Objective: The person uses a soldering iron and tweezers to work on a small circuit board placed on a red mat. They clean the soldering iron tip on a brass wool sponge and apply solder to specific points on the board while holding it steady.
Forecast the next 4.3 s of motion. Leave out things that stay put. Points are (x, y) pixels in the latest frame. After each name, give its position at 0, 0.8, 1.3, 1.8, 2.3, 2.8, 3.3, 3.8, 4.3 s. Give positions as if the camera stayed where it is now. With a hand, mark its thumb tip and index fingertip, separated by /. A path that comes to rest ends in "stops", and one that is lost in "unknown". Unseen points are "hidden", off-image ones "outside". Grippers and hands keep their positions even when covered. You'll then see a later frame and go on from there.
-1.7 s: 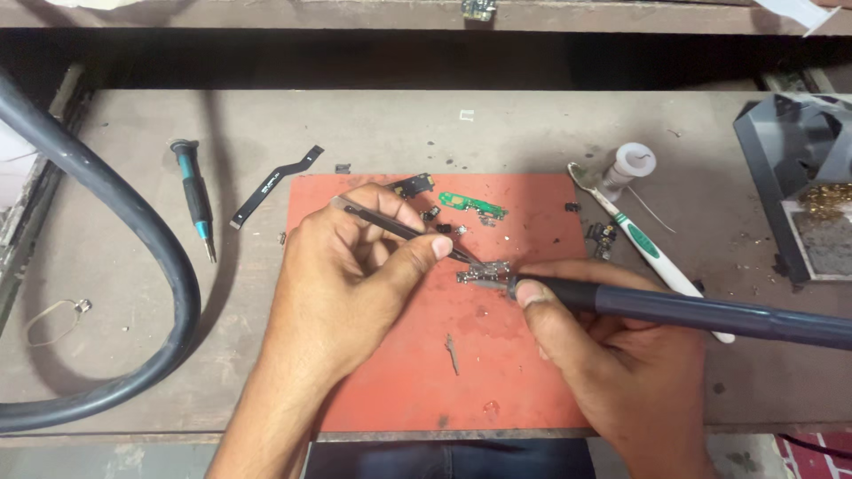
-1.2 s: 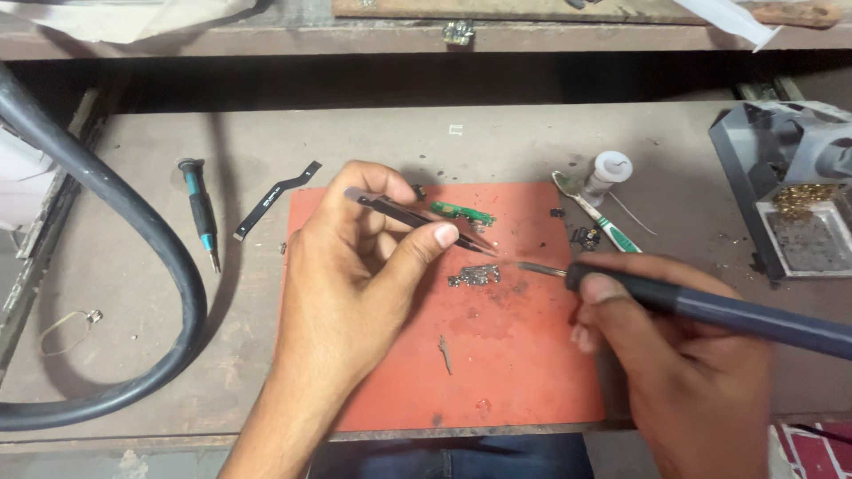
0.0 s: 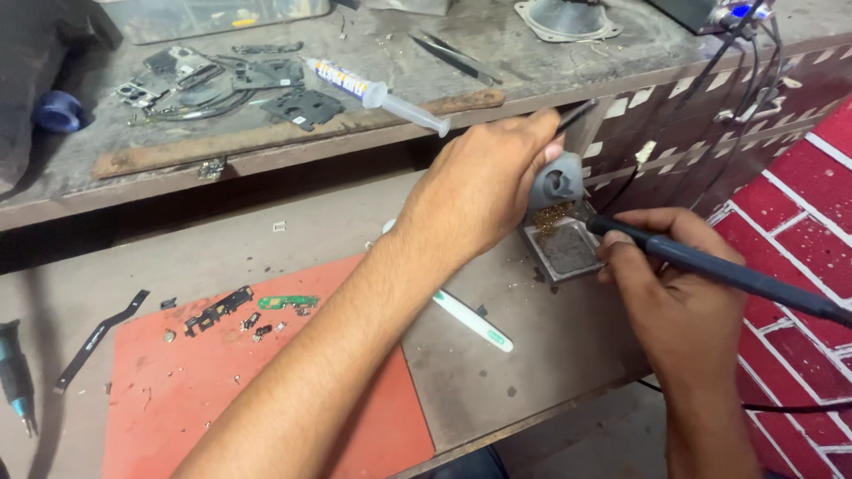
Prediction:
dark blue soldering iron: (712, 266) (654, 249) (665, 245) (661, 247) (645, 257) (640, 253) (640, 249) (627, 250) (643, 246)
black tweezers: (564, 122) (532, 137) (527, 141) stops
left hand: (557, 146)/(537, 143) (532, 149)/(527, 151) (531, 153)/(520, 154) (523, 157)/(516, 161) stops
right hand: (614, 236)/(617, 219) (585, 224)/(588, 207) (585, 227)/(587, 212) (594, 225)/(597, 208) (579, 235)/(584, 212) (579, 226)/(587, 203) (577, 231)/(582, 205) (570, 229)/(578, 208) (581, 225)/(585, 206)

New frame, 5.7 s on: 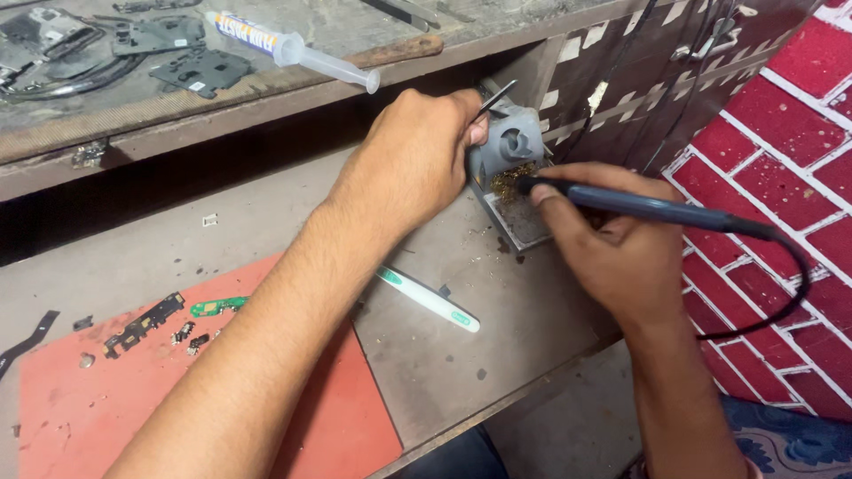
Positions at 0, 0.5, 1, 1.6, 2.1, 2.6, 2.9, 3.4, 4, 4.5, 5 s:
dark blue soldering iron: (623, 202) (612, 217) (626, 212) (626, 214) (614, 211) (618, 210) (630, 210) (619, 225) (693, 228) (639, 247) (447, 311)
black tweezers: (482, 109) (488, 118) (484, 117) (482, 118) (483, 116) (482, 112) (483, 114) (480, 118) (478, 122) (287, 133) (4, 380)
left hand: (484, 120)/(472, 126) (479, 128)/(470, 139) (477, 129)/(468, 136) (478, 125)/(468, 136) (473, 129)/(471, 132) (480, 125)/(470, 130) (476, 126)/(471, 132) (478, 124)/(468, 131) (476, 129)/(470, 133) (308, 156)/(341, 135) (73, 384)/(84, 355)
right hand: (542, 190)/(541, 173) (538, 199)/(544, 186) (547, 190)/(553, 176) (550, 194)/(554, 179) (542, 196)/(548, 175) (542, 199)/(543, 184) (550, 196)/(550, 185) (546, 204)/(550, 188) (632, 198)/(615, 193) (602, 214)/(555, 208) (386, 313)/(370, 290)

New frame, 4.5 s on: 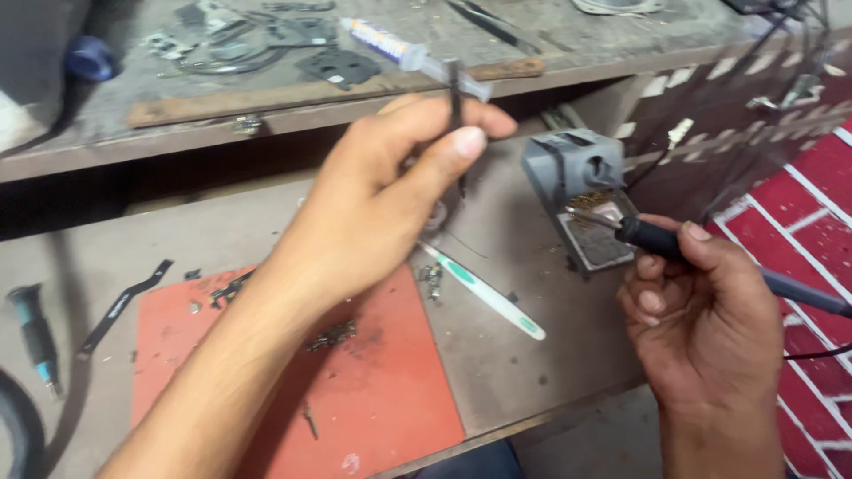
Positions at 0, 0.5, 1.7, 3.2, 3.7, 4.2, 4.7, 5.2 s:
dark blue soldering iron: (739, 273) (541, 305) (493, 355) (455, 369) stops
black tweezers: (457, 122) (185, 295) (232, 334) (236, 326) stops
left hand: (474, 143)/(496, 130) (231, 308)/(240, 286) (274, 342)/(272, 334) (271, 337)/(269, 332) (273, 337)/(271, 332) (271, 338)/(269, 330) (270, 338)/(267, 330) (272, 338)/(271, 335)
right hand: (702, 237)/(653, 225) (481, 298)/(465, 276) (403, 359)/(403, 333) (365, 382)/(361, 352) (364, 383)/(363, 352) stops

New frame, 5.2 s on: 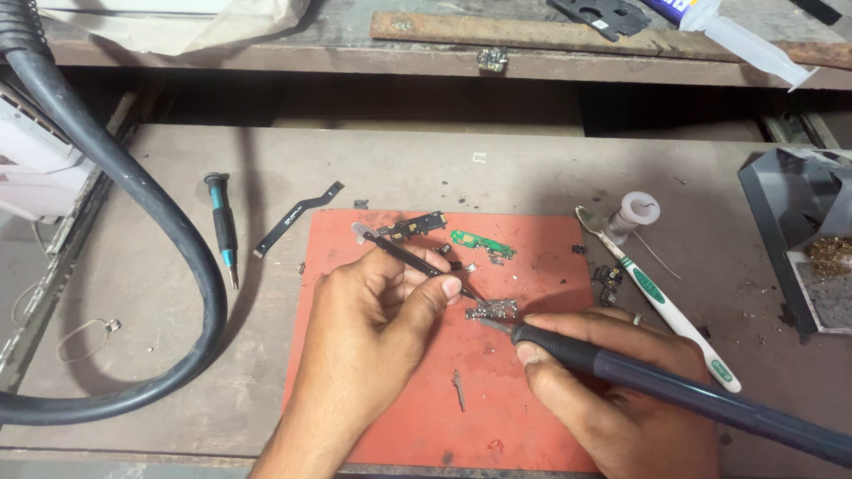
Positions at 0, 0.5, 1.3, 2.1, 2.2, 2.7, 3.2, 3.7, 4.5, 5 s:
dark blue soldering iron: (652, 381) (653, 381) (646, 387) (647, 387) (647, 387) (654, 384) (651, 382) (651, 382) (667, 383) (671, 380)

